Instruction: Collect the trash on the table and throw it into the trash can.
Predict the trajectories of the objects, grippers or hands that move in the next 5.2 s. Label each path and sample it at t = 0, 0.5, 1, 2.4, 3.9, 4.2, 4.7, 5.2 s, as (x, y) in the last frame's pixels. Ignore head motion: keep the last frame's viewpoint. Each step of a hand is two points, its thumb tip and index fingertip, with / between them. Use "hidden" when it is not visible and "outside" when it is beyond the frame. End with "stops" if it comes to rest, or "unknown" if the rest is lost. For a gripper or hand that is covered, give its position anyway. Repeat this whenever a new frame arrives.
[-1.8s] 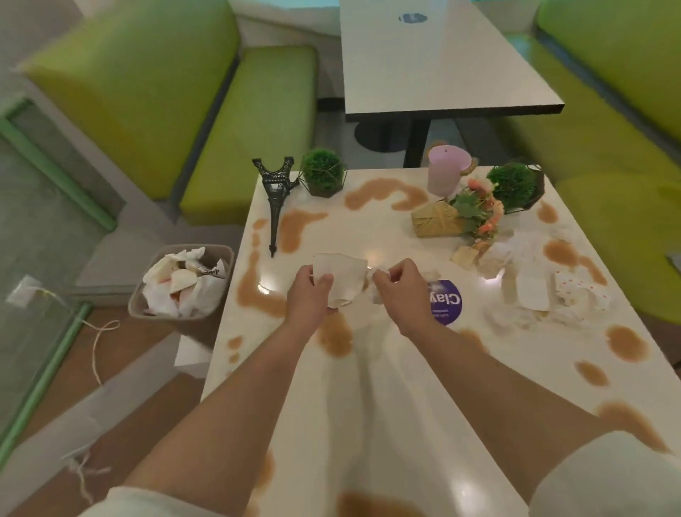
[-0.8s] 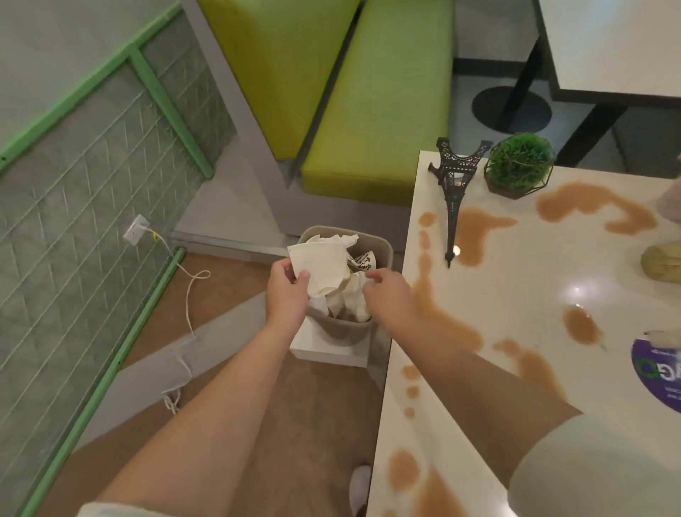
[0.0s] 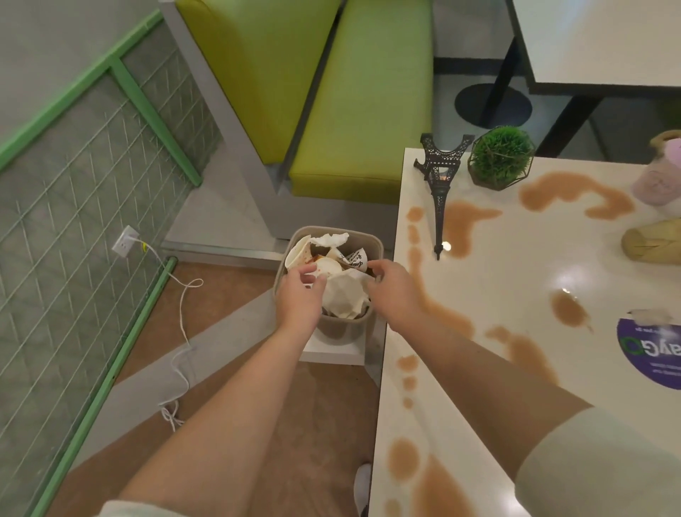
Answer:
small white tissue scrap: outside outside hidden outside (365, 262) stops
left hand: (320, 271)/(314, 265) (476, 269)/(471, 258) outside outside (308, 252)/(307, 248) (340, 251)/(337, 243) (528, 266)/(516, 268) outside
right hand: (373, 277)/(370, 260) (524, 285)/(512, 267) outside outside (379, 261)/(375, 250) (404, 265)/(396, 258) (584, 297)/(569, 288) outside

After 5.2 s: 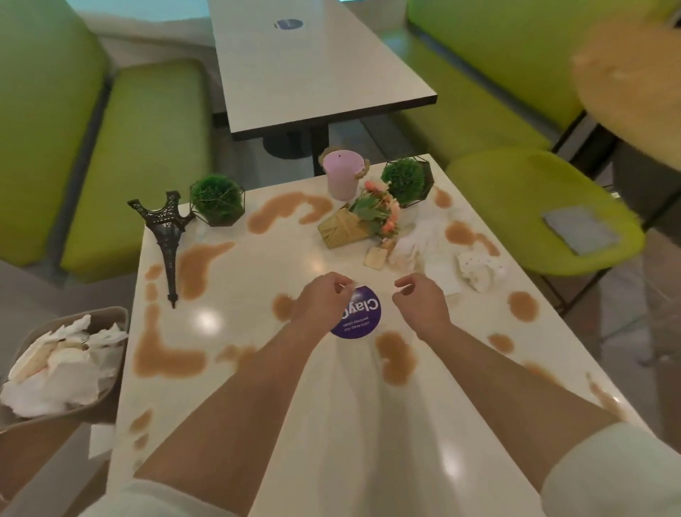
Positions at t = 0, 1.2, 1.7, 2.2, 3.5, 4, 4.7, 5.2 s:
folded white paper piece: (443, 276) (396, 261) (367, 261) (335, 266) (12, 355) (42, 358) hidden hidden
crumpled white napkin: (417, 244) (417, 244) (412, 243) (379, 267) (92, 343) (84, 343) hidden hidden
left hand: (350, 282)/(349, 283) (406, 254)/(385, 251) (370, 257)/(344, 249) (342, 258)/(321, 260) (12, 357)/outside (47, 362)/(24, 347) (79, 384)/(56, 363) (71, 385)/(44, 358)
right hand: (398, 293)/(396, 285) (422, 251)/(415, 257) (402, 268)/(404, 263) (394, 272)/(391, 262) (79, 348)/(74, 339) (77, 394)/(75, 342) (108, 380)/(108, 350) (104, 379)/(107, 357)

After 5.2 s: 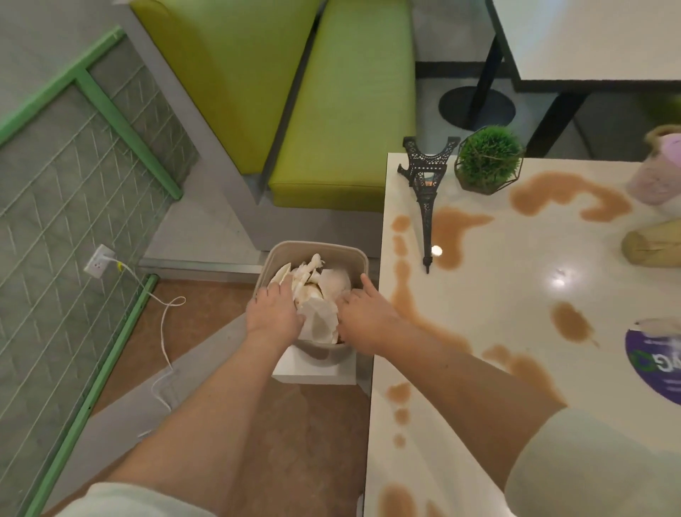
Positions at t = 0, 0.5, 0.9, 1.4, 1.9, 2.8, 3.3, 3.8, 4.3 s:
flattened polka-dot paper cup: outside outside outside outside outside outside outside outside (460, 301)
small white plastic scrap: outside outside outside outside outside outside outside outside (513, 318)
left hand: (306, 310)/(287, 273) (457, 291)/(445, 274) (677, 343)/(658, 337) outside outside outside outside outside (443, 297)/(422, 283)
right hand: (342, 319)/(340, 295) (483, 318)/(468, 296) outside outside outside outside outside outside (523, 319)/(532, 313)

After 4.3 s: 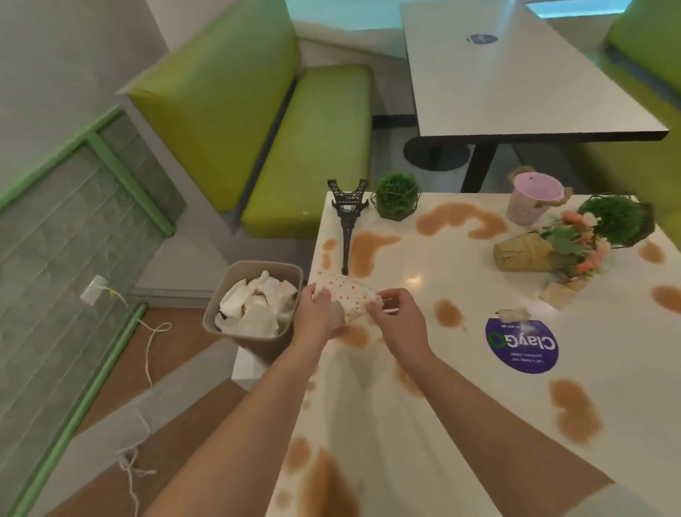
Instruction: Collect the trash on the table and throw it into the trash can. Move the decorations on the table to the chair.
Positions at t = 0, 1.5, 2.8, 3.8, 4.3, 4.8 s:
black Eiffel Tower model: (348, 213) (348, 213) (343, 199) outside outside outside
flattened polka-dot paper cup: (345, 296) (239, 315) (239, 315) (239, 315) hidden hidden
left hand: (323, 290)/(316, 283) (283, 280)/(286, 285) (315, 236)/(319, 229) outside outside outside
right hand: (371, 301)/(379, 298) (323, 289)/(327, 297) (363, 193)/(373, 202) outside outside outside

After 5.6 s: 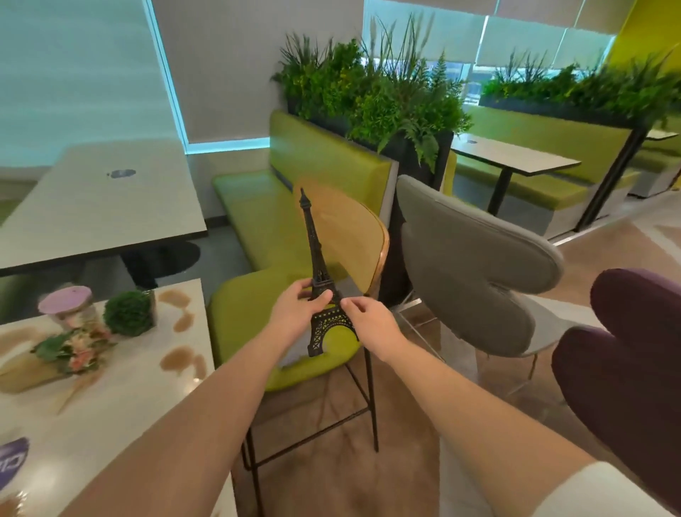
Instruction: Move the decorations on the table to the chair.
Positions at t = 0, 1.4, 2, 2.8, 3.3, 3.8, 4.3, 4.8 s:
black Eiffel Tower model: (323, 293) (284, 257) (292, 264) stops
green plant in geometric wire pot: (131, 312) (131, 312) (131, 312) (131, 312) (131, 312) (131, 310) (131, 307) (184, 295)
left hand: (331, 293)/(320, 283) (286, 253)/(277, 245) (293, 265)/(287, 257) (265, 263)/(265, 264) (170, 286)/(167, 288) (120, 301)/(95, 315) (137, 299)/(117, 304) (171, 278)/(154, 281)
right hand: (340, 296)/(338, 302) (296, 262)/(290, 262) (299, 268)/(298, 265) (293, 269)/(292, 275) (211, 281)/(213, 287) (152, 298)/(162, 300) (142, 291)/(145, 307) (182, 279)/(195, 295)

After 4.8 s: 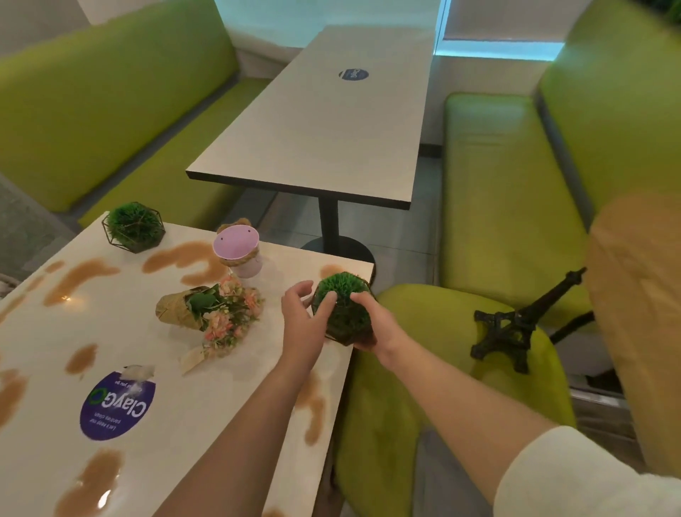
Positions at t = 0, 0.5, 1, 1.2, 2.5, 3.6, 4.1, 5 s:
green plant in geometric wire pot: (343, 306) (425, 312) (443, 313) (440, 313) (434, 305) (434, 305) (434, 305) hidden
flower bouquet in burlap wrap: (210, 310) (210, 310) (210, 310) (210, 310) (210, 310) (216, 317) (187, 270) (230, 213)
left hand: (332, 293)/(314, 282) (430, 311)/(398, 296) (446, 317)/(414, 299) (441, 316)/(410, 300) (196, 309)/(199, 310) (229, 350)/(184, 303) (207, 285)/(180, 277) (237, 215)/(206, 206)
right hand: (347, 294)/(357, 306) (447, 302)/(435, 320) (471, 322)/(477, 318) (468, 321)/(475, 315) (250, 311)/(259, 310) (193, 283)/(198, 278) (196, 218)/(195, 218) (244, 216)/(241, 211)

